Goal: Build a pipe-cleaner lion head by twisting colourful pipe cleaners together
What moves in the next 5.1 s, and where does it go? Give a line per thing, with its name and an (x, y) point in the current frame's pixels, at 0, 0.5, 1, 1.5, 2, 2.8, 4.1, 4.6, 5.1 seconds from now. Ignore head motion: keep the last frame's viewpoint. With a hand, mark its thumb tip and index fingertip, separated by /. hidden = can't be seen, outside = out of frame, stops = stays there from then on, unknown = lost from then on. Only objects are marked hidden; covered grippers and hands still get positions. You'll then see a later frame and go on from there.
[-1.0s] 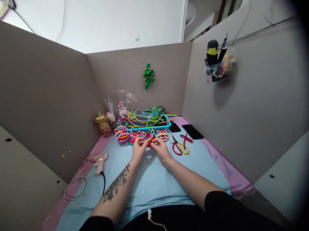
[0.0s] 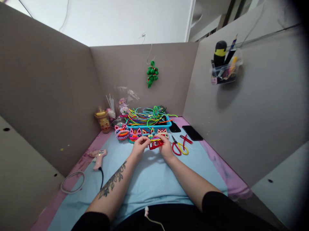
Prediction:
red, purple and yellow pipe-cleaner lion head frame: (155, 143) (156, 144) (157, 145) (157, 146) (157, 147) (142, 136) (139, 138) (144, 138) (142, 136)
left hand: (150, 140)/(149, 142) (152, 143)/(150, 143) (153, 144)/(150, 145) (154, 146)/(153, 136) (155, 145)/(153, 138) (136, 134)/(139, 133) (134, 136)/(139, 133) (139, 137)/(144, 135) (137, 136)/(142, 134)
right hand: (156, 142)/(154, 137) (156, 141)/(154, 138) (157, 141)/(154, 139) (155, 143)/(153, 140) (154, 144)/(152, 141) (175, 133)/(171, 128) unknown

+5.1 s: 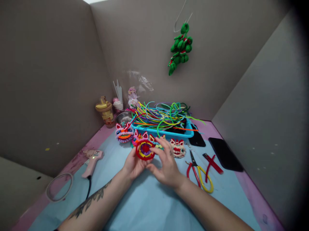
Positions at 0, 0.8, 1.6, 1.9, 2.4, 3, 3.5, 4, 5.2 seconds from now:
red, purple and yellow pipe-cleaner lion head frame: (145, 150) (154, 159) (160, 177) (162, 179) (157, 170) (154, 164) (143, 148) (144, 148) (145, 151)
left hand: (140, 146)/(147, 144) (151, 166)/(145, 148) (157, 183)/(159, 183) (159, 186)/(163, 191) (156, 175)/(148, 157) (154, 165)/(145, 145) (145, 155)/(132, 138) (143, 154)/(131, 137) (144, 157)/(134, 139)
right hand: (150, 163)/(151, 150) (168, 167)/(166, 161) (166, 174)/(165, 157) (165, 181)/(163, 161) (178, 159)/(170, 155) (171, 115)/(171, 114) (152, 113)/(151, 110) (159, 123)/(157, 124) (146, 107)/(143, 108)

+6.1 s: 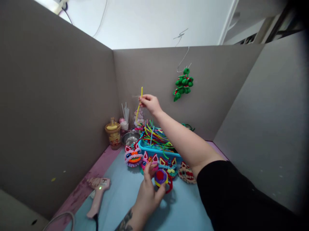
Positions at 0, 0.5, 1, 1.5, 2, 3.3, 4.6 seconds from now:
red, purple and yellow pipe-cleaner lion head frame: (163, 180) (164, 177) (168, 187) (173, 193) (175, 196) (174, 196) (177, 209)
yellow pipe cleaner: (139, 106) (174, 155) (185, 192) (184, 195) (181, 196) (181, 196) (179, 199)
left hand: (163, 184)/(151, 163) (160, 177)/(146, 161) (168, 192)/(157, 166) (172, 197)/(164, 169) (173, 200)/(164, 171) (175, 201)/(164, 170) (177, 201)/(174, 197)
right hand: (140, 99)/(139, 100) (187, 161)/(176, 158) (192, 195)/(184, 192) (186, 195)/(182, 195) (184, 195)/(183, 200) (184, 196)/(183, 199) (183, 199)/(178, 200)

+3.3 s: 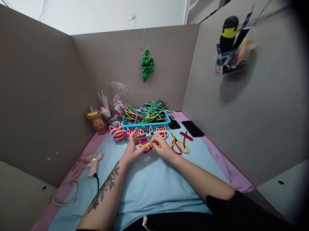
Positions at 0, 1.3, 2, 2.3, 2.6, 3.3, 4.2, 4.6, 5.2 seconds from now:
red, purple and yellow pipe-cleaner lion head frame: (146, 144) (148, 151) (148, 148) (147, 149) (145, 147) (145, 145) stops
left hand: (147, 147)/(137, 132) (147, 146)/(145, 145) (145, 144)/(144, 136) (147, 148)/(147, 137) (147, 148)/(144, 133) stops

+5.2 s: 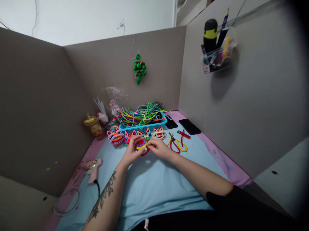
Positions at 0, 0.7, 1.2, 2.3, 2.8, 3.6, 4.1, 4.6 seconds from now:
left hand: (144, 149)/(140, 137) (145, 149)/(141, 139) (146, 150)/(141, 139) (146, 151)/(142, 140) stops
right hand: (149, 146)/(146, 147) (148, 146)/(146, 147) (145, 149)/(147, 148) (145, 150)/(148, 150) (146, 150)/(149, 150) (148, 152)/(151, 152) (148, 151)/(150, 152) (147, 148)/(149, 150)

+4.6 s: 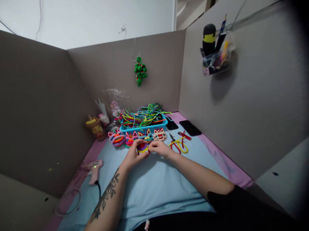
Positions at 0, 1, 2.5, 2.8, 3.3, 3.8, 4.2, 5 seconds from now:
red, purple and yellow pipe-cleaner lion head frame: (142, 148) (143, 154) stops
yellow pipe cleaner: (147, 149) (155, 154) (155, 154) (155, 154) (165, 147) (165, 148) (165, 148) (156, 154)
left hand: (148, 153)/(144, 142) (125, 141)/(126, 134) (142, 147)/(141, 142) (144, 151)/(145, 146) (145, 155)/(147, 145) stops
right hand: (148, 149)/(149, 151) (151, 144)/(153, 145) (153, 141)/(153, 144) (153, 148)/(150, 146) (149, 155)/(149, 155) (149, 153)/(148, 153) (149, 153)/(148, 154) (156, 143)/(153, 139)

